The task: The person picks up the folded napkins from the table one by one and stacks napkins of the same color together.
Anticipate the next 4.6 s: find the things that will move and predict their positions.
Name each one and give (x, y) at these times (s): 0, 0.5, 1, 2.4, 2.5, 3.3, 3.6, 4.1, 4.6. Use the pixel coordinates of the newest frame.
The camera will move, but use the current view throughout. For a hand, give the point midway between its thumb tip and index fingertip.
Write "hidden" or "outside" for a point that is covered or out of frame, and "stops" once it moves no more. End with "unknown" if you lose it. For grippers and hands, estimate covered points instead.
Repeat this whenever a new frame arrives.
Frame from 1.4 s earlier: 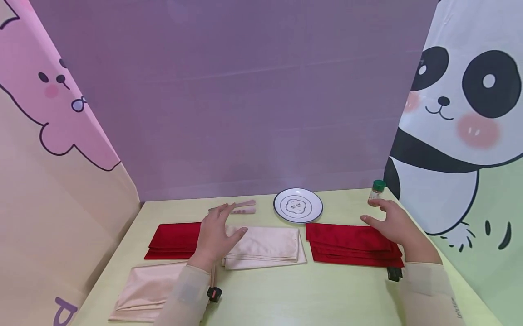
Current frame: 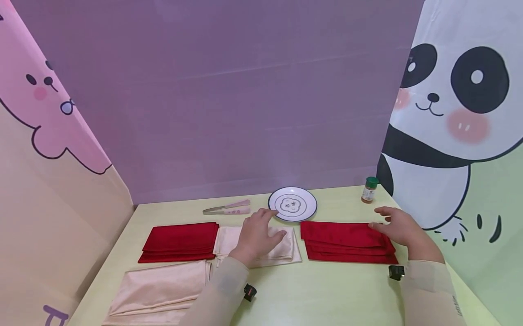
folded red napkin: (347, 243) (347, 243) (347, 243) (347, 249) (347, 249) (347, 247) (346, 245) (345, 241) (346, 231)
left hand: (290, 219) (298, 221) (308, 227) (314, 228) (315, 227) (317, 236) (317, 235) (313, 225) (310, 224)
right hand: (378, 217) (379, 223) (381, 232) (383, 233) (383, 231) (382, 224) (382, 225) (381, 217) (387, 211)

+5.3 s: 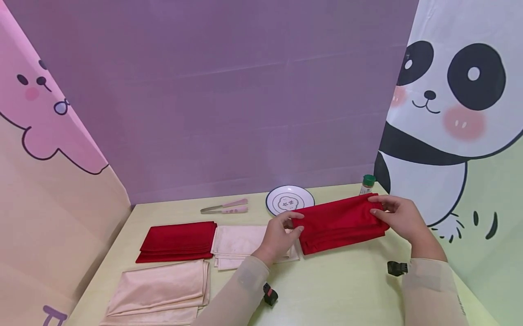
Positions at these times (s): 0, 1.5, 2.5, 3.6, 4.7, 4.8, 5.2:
folded red napkin: (338, 224) (327, 220) (318, 217) (299, 217) (273, 219) (270, 219) (256, 221)
left hand: (312, 220) (299, 214) (289, 212) (272, 210) (247, 211) (244, 211) (230, 212)
right hand: (376, 203) (365, 201) (356, 198) (339, 201) (315, 206) (312, 207) (298, 208)

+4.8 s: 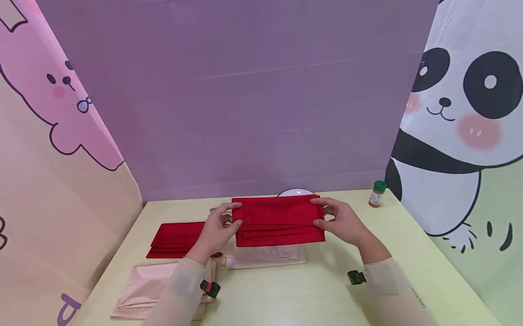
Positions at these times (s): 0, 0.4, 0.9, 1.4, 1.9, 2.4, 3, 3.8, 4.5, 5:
folded red napkin: (279, 221) (264, 222) (246, 223) (230, 223) (215, 224) (203, 227) (192, 231) (185, 234) (185, 238) (185, 239)
left hand: (254, 212) (240, 212) (222, 213) (207, 213) (193, 214) (183, 215) (174, 218) (169, 220) (171, 226) (171, 228)
right hand: (321, 210) (307, 211) (289, 213) (274, 215) (260, 214) (247, 217) (234, 220) (224, 224) (224, 228) (224, 230)

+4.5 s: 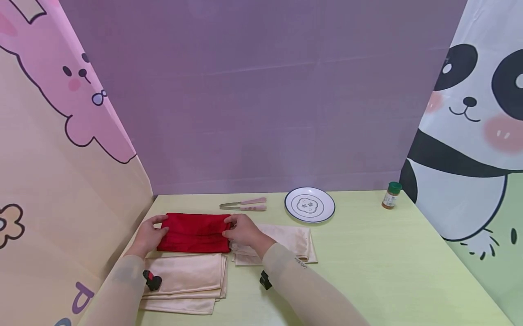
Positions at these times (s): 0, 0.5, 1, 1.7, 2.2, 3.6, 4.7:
left hand: (182, 220) (182, 223) (181, 224) (181, 225) (177, 224) (174, 237) (170, 251)
right hand: (235, 225) (235, 227) (237, 224) (239, 224) (240, 223) (231, 242) (231, 261)

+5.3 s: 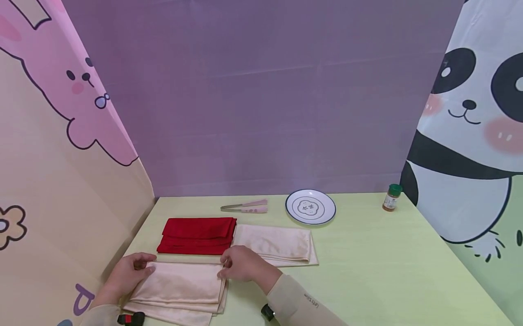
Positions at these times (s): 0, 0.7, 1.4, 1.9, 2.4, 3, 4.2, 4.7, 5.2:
folded cream napkin: (179, 291) (181, 292) (187, 285) (191, 276) (194, 269) (197, 265) (206, 253) (219, 245) (234, 237)
left hand: (170, 261) (171, 261) (169, 255) (172, 255) (174, 252) (177, 253) (184, 242) (196, 233) (210, 223)
right hand: (232, 266) (236, 271) (238, 260) (241, 249) (241, 247) (240, 244) (250, 233) (263, 227) (279, 220)

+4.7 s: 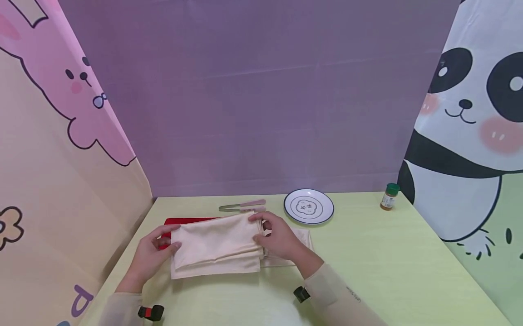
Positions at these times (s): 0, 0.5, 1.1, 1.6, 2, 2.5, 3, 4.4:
folded cream napkin: (217, 244) (233, 237) (247, 227) (260, 222) (268, 219) (271, 223) (274, 228) (278, 238)
left hand: (194, 233) (208, 223) (221, 214) (233, 210) (240, 208) (245, 211) (249, 216) (255, 224)
right hand: (262, 226) (277, 219) (292, 211) (303, 207) (310, 206) (313, 210) (316, 214) (317, 225)

